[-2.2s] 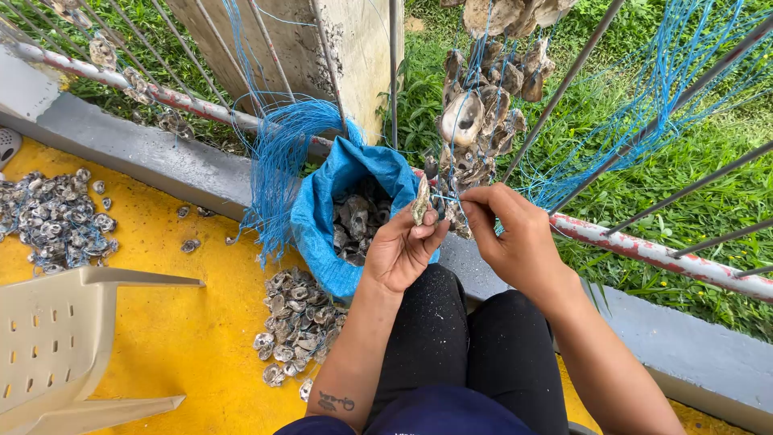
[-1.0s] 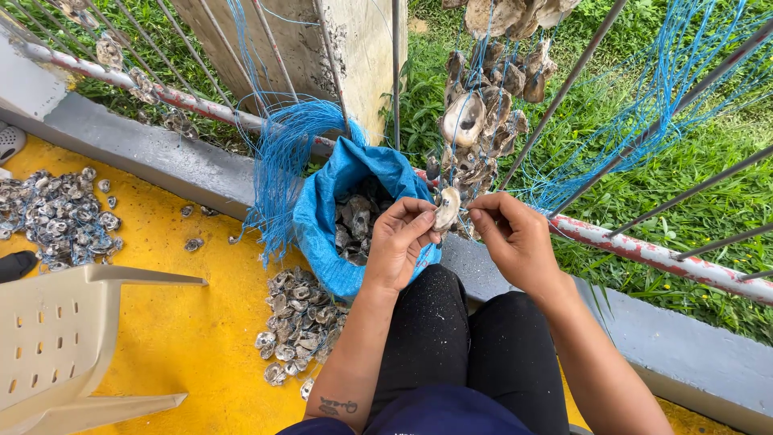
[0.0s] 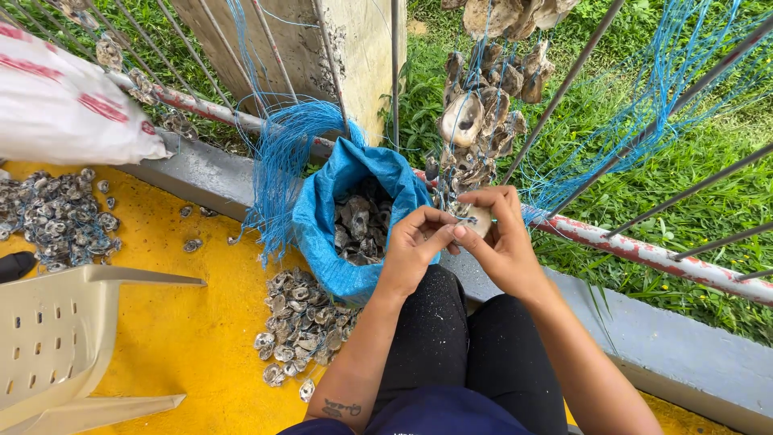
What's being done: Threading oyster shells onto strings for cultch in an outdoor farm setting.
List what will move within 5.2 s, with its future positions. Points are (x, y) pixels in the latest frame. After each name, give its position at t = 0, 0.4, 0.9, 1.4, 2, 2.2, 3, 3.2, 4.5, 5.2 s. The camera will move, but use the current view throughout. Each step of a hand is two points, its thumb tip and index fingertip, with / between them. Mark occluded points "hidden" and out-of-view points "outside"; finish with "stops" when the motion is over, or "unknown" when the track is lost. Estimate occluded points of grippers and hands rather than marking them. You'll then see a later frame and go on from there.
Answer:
small white oyster shell: (473, 220) (471, 226) (482, 243) (493, 260) (457, 222) (462, 210) (452, 174) (450, 176) (457, 219) (462, 218)
blue nylon string: (460, 219) (457, 226) (460, 254) (477, 281) (473, 275) (476, 278) (480, 270) (485, 273) (484, 157) (478, 189)
left hand: (453, 229)/(454, 224) (467, 237)/(466, 228) (486, 253)/(479, 238) (494, 267)/(492, 252) (460, 227)/(451, 222) (463, 213)/(455, 203) (456, 177)/(449, 166) (454, 180)/(446, 175) (461, 227)/(457, 215) (468, 223)/(465, 213)
right hand: (456, 231)/(461, 203) (468, 231)/(466, 225) (469, 255)/(470, 247) (484, 282)/(485, 274) (478, 341)/(480, 337) (469, 351)/(472, 345) (477, 334)/(478, 329) (485, 331)/(487, 326) (488, 203)/(477, 189) (502, 220)/(484, 204)

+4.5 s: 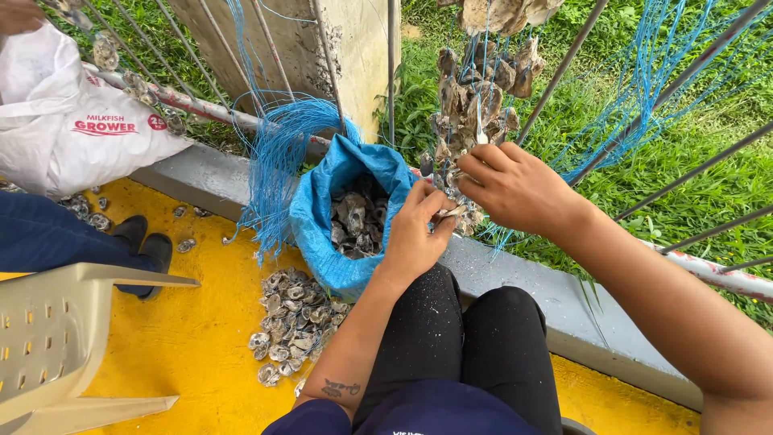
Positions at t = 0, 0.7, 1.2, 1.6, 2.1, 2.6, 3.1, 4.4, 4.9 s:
small white oyster shell: (451, 211) (456, 211) (461, 216) (462, 211) (460, 211) (458, 216) (456, 213) (459, 171) (459, 171)
blue nylon string: (476, 151) (471, 182) (473, 183) (478, 197) (456, 254) (458, 273) (457, 274) (480, 266) (485, 277)
left hand: (454, 220)/(451, 209) (462, 216)/(459, 207) (467, 223)/(462, 215) (467, 217)/(464, 208) (464, 213)/(461, 209) (465, 214)/(458, 210) (462, 213)/(455, 208) (339, 195)/(340, 189) (386, 222)/(386, 215)
right hand: (481, 196)/(470, 182) (494, 211)/(476, 196) (475, 208)/(477, 200) (490, 235)/(495, 227) (466, 307)/(461, 297) (442, 366)/(449, 360) (442, 365)/(450, 367) (496, 322)/(490, 318) (489, 335)/(485, 333)

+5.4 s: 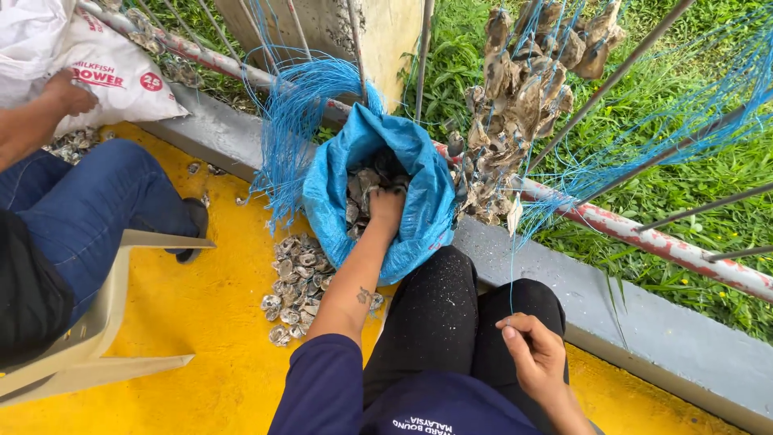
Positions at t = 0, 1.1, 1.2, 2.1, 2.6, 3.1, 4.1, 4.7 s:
blue nylon string: (511, 275) (500, 222) (494, 217) (469, 211) (485, 212) (475, 227) (488, 239) (503, 278)
brownish oyster shell: hidden (432, 185) (427, 188) (447, 210) (472, 224) (488, 234) (499, 270) (485, 237)
left hand: (400, 201)/(400, 194) (422, 196)/(417, 179) (424, 200)/(424, 185) (442, 218)/(446, 205) (459, 226)/(460, 212) (478, 241)/(480, 227) (504, 276)/(501, 261) (493, 242)/(489, 223)
right hand: (508, 331)/(504, 328) (510, 235)/(511, 229) (501, 222)/(502, 215) (478, 217)/(478, 209) (491, 221)/(487, 213) (486, 238)/(489, 229) (508, 297)/(514, 294) (504, 325)/(509, 327)

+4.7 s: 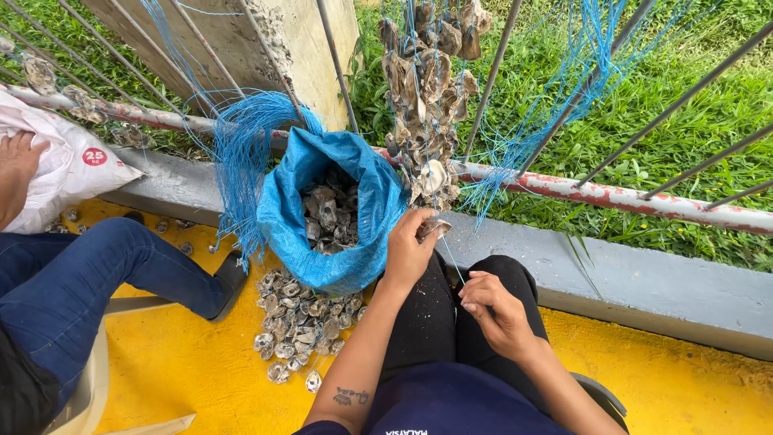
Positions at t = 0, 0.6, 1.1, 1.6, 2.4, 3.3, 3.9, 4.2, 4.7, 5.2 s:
blue nylon string: (453, 260) (446, 253) (443, 237) (416, 213) (421, 216) (438, 219) (430, 256) (444, 263) (445, 263) (437, 253)
brownish oyster shell: (434, 227) (428, 236) (425, 243) (412, 245) (418, 242) (422, 243) (419, 238) (430, 242) (439, 246) (423, 227)
left hand: (442, 230)/(433, 214) (434, 239)/(428, 226) (433, 247)/(427, 235) (425, 247)/(418, 235) (425, 242)/(421, 227) (433, 248)/(429, 235) (423, 238)/(420, 227) (436, 240)/(432, 233) (440, 251)/(438, 239) (322, 197)/(318, 192)
right hand: (465, 304)/(469, 304) (465, 282)/(467, 281) (458, 243)/(457, 237) (430, 233)/(420, 221) (445, 230)/(429, 222) (440, 232)/(440, 230) (446, 291)/(441, 286) (467, 300)/(449, 292) (462, 303)/(448, 292) (452, 278)/(458, 277)

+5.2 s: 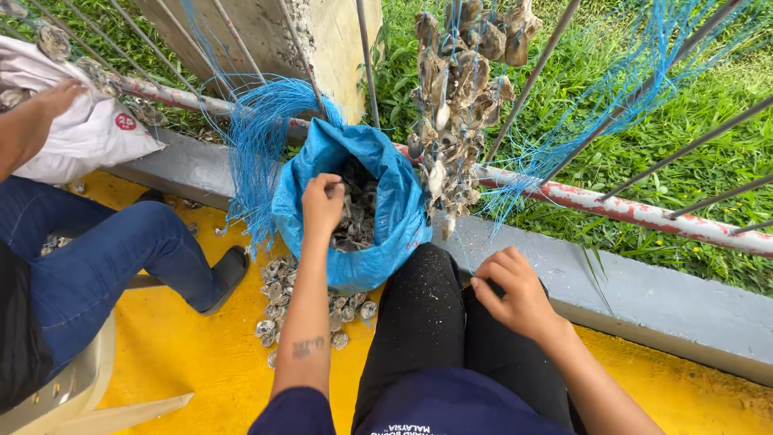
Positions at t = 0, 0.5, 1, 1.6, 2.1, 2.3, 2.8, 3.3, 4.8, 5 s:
blue nylon string: (461, 254) (499, 234) (490, 230) (483, 249) (485, 251) (486, 253) (481, 244) (478, 242) (447, 206) (429, 198)
brownish oyster shell: (448, 226) (490, 246) (478, 236) (475, 241) (480, 239) (481, 239) (478, 234) (476, 233) (454, 240) hidden
small grey oyster shell: hidden (336, 190) (332, 173) hidden hidden hidden hidden hidden hidden hidden
large round pale oyster shell: hidden hidden hidden hidden hidden hidden hidden hidden (356, 180) (372, 186)
left hand: (341, 185)/(337, 180) (331, 195)/(332, 183) (326, 180)/(322, 170) (375, 234)/(380, 206) (364, 251)/(373, 234) (361, 251)/(367, 242) (348, 197)/(350, 192) (380, 222)/(390, 200) (350, 189)/(346, 176) (367, 199)/(360, 183)
right hand: (475, 281)/(481, 280) (541, 252)/(541, 264) (509, 251)/(507, 250) (496, 264)/(489, 256) (498, 263)/(489, 260) (499, 263)/(490, 259) (494, 252)/(484, 248) (489, 251)/(479, 247) (453, 214)/(454, 206) (434, 201)/(438, 196)

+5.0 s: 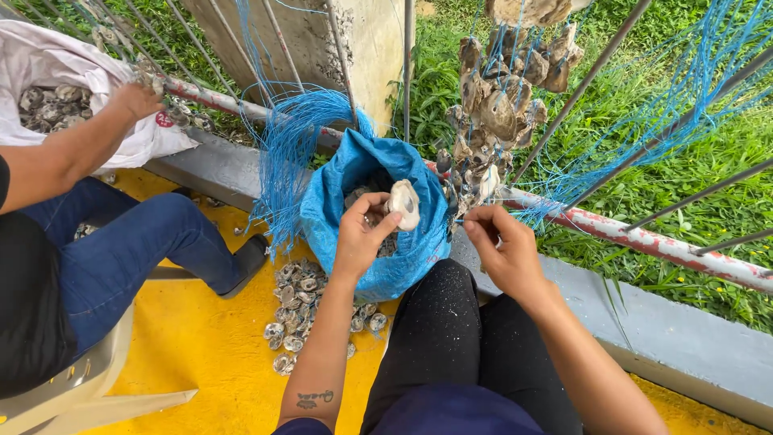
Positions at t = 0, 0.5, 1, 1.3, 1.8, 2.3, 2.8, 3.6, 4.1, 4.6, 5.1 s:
blue nylon string: (463, 221) (442, 226) (442, 237) (442, 240) (443, 238) (492, 253) (494, 248) (536, 246) (544, 244) (541, 239) (538, 236)
large round pale oyster shell: (405, 204) (411, 242) (415, 250) (416, 254) (432, 264) (469, 300) (489, 324) (543, 279) (536, 274) (536, 268) (535, 263)
left hand: (399, 216)/(393, 200) (405, 224)/(417, 221) (417, 232)/(429, 236) (421, 236)/(432, 242) (434, 246)/(442, 247) (467, 251)/(477, 244) (498, 292)/(496, 287) (534, 247)/(528, 243) (542, 256)/(541, 247) (537, 247)/(533, 246) (536, 241)/(536, 234)
right hand: (468, 225)/(472, 220) (449, 230)/(450, 223) (450, 244)/(450, 239) (449, 246)/(449, 240) (442, 260)/(441, 233) (471, 318)/(455, 307) (500, 340)/(486, 325) (543, 256)/(551, 248) (550, 244)/(554, 239) (547, 250)/(552, 242) (547, 246)/(547, 239)

